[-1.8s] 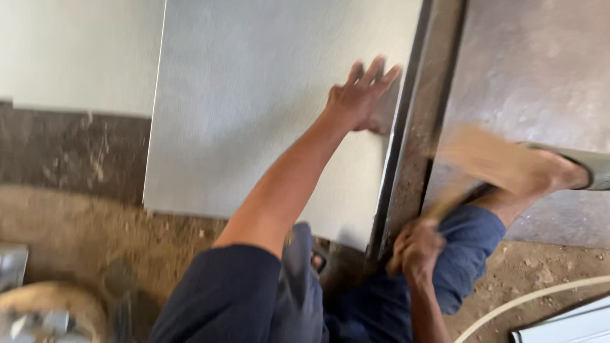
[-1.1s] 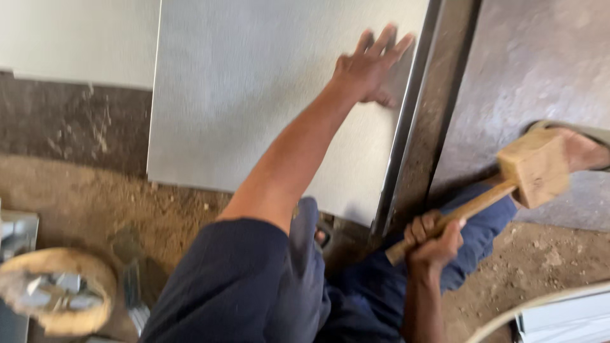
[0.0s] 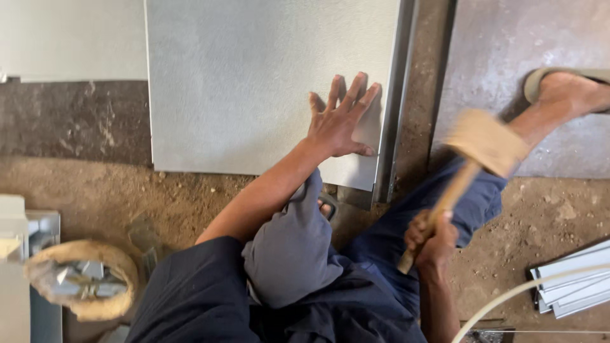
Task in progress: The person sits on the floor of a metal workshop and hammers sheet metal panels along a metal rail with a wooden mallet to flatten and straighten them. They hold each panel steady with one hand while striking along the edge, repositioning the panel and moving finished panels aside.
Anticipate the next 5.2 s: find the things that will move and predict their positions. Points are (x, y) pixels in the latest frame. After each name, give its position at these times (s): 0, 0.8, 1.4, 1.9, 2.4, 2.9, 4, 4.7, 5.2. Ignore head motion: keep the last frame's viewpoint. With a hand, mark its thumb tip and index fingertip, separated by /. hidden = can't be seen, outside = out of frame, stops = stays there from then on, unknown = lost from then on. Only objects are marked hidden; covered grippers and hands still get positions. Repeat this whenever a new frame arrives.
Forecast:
wooden mallet: (477, 160) (412, 175) (442, 151) stops
notched sheet metal panel: (267, 67) (272, 55) (287, 36) (312, 63) outside hidden hidden hidden hidden
notched sheet metal panel: (72, 40) (72, 40) (72, 40) (72, 40) (72, 40) (72, 40) outside outside outside
left hand: (370, 160)/(377, 88) (363, 156)/(373, 90) (182, 127)/(143, 110) (197, 127)/(187, 137) (344, 49)/(344, 44) (306, 124)/(306, 105) (202, 84)/(182, 45) (202, 69)/(204, 41) (192, 48)/(209, 38)
right hand: (441, 215)/(423, 222) (414, 229)/(405, 250) (358, 140)/(376, 116) (401, 142)/(416, 120) outside outside (425, 214)/(423, 213) unknown

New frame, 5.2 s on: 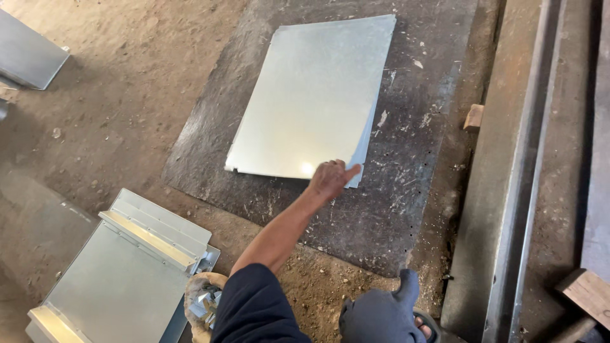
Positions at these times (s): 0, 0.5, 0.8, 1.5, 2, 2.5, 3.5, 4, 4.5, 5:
wooden mallet: (587, 307) (587, 307) (587, 307) (587, 307) (587, 307) (607, 328) (552, 336) (548, 305) (566, 341) outside
notched sheet metal panel: (313, 97) (350, 173) (367, 172) (433, 160) (424, 163) (423, 180) (412, 179) (415, 176) (406, 181) (399, 192)
left hand: (346, 172)/(359, 168) (376, 291)/(372, 258) (343, 268)/(336, 236) (361, 253)/(372, 231) (480, 237)/(511, 213) (480, 236)/(510, 215) (479, 231)/(515, 208) (478, 230)/(520, 203) (484, 229)/(515, 207) (489, 231)/(520, 207)
right hand: (526, 304)/(523, 295) (431, 271)/(427, 278) (455, 243)/(453, 252) (502, 287)/(507, 292) (509, 302)/(521, 307) outside outside outside outside outside

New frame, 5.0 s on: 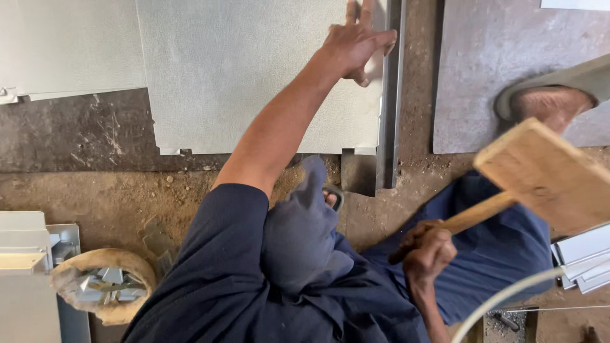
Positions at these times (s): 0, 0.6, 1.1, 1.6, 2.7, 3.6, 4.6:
wooden mallet: (529, 189) (483, 158) (478, 147) (409, 120) outside outside outside
notched sheet metal panel: (257, 59) (259, 57) (255, 55) (262, 32) (259, 29) (259, 26) (262, 19)
left hand: (361, 79)/(385, 42) (362, 72)/(400, 30) (359, 78)/(388, 42) (364, 110)/(386, 73) outside stops
right hand: (426, 220)/(413, 227) (432, 211)/(421, 221) (434, 202)/(418, 218) (404, 173)/(399, 193) outside outside outside

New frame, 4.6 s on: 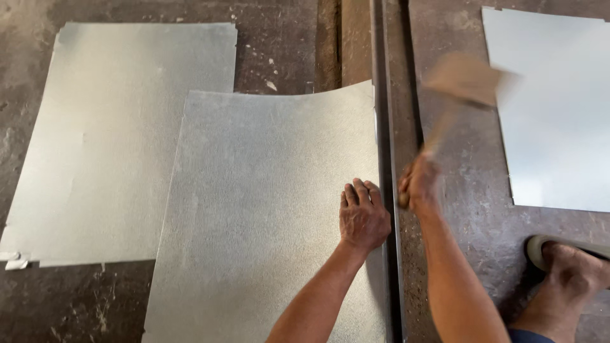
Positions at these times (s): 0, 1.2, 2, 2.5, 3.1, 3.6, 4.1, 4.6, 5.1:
wooden mallet: (459, 95) (479, 121) (445, 215) (489, 303) outside outside (466, 309) (480, 223) (505, 163)
notched sheet metal panel: (272, 214) (274, 225) (274, 218) (269, 217) (259, 220) (262, 218) (274, 218) (273, 225) (271, 226)
left hand: (377, 204)/(365, 181) (358, 204)/(353, 183) (351, 207)/(352, 188) (352, 208)/(354, 190) (357, 212)/(357, 195) (363, 214)/(361, 193) (360, 211)/(363, 192) (362, 211)/(364, 190) (385, 229)/(366, 187)
right hand: (432, 154)/(421, 165) (434, 200)/(423, 220) (423, 281)/(420, 312) outside outside outside outside (432, 286)/(420, 303) (432, 225)/(420, 240)

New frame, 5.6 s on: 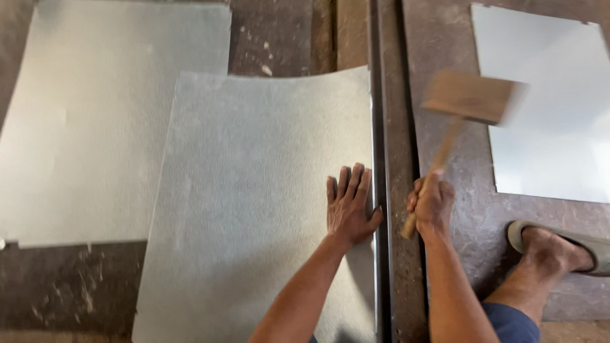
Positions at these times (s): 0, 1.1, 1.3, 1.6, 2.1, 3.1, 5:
wooden mallet: (463, 112) (466, 138) (485, 160) (493, 187) (488, 182) (421, 139) outside
notched sheet metal panel: (265, 205) (266, 202) (265, 200) (265, 198) (265, 204) (265, 205) (256, 248)
left hand: (377, 214)/(365, 170) (378, 211)/(363, 167) (378, 212)/(364, 169) (378, 212)/(364, 169) (379, 213)/(365, 171) (381, 210)/(365, 170) (360, 202)/(359, 186)
right hand: (423, 170)/(409, 187) (417, 190)/(407, 203) (428, 213)/(414, 227) (432, 237)/(417, 248) (445, 227)/(426, 235) (424, 196)/(413, 211) outside

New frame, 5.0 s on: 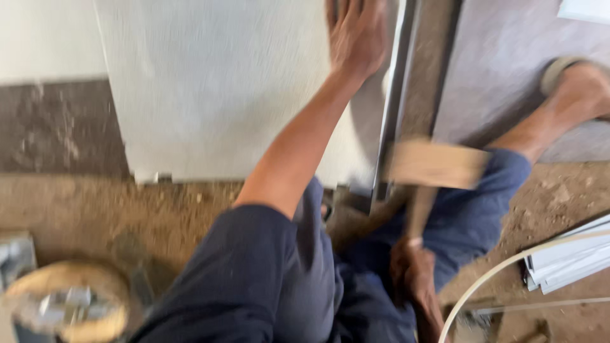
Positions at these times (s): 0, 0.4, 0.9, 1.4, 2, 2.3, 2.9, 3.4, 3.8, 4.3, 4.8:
wooden mallet: (430, 179) (503, 185) (459, 138) (434, 110) (462, 65) (486, 47) (539, 12) (462, 5) (461, 99) stops
notched sheet metal panel: (243, 76) (243, 72) (245, 48) (249, 33) (249, 14) (250, 7) (247, 9) (248, 3) (256, 16) outside hidden
left hand: (377, 8)/outside (399, 18)/outside (397, 18)/outside (394, 14)/outside (393, 15)/outside (393, 13)/outside (391, 11)/outside (390, 10)/outside (347, 164)/(350, 107) (262, 127)/(272, 114) unknown
right hand: (424, 238)/(410, 246) (450, 237)/(427, 245) (436, 196)/(409, 213) (431, 173)/(416, 185) (438, 137)/(417, 154) (447, 115)/(427, 131) (458, 73)/(440, 88) (443, 77)/(429, 92) (452, 164)/(448, 176) (451, 193)/(439, 192) (536, 69)/outside

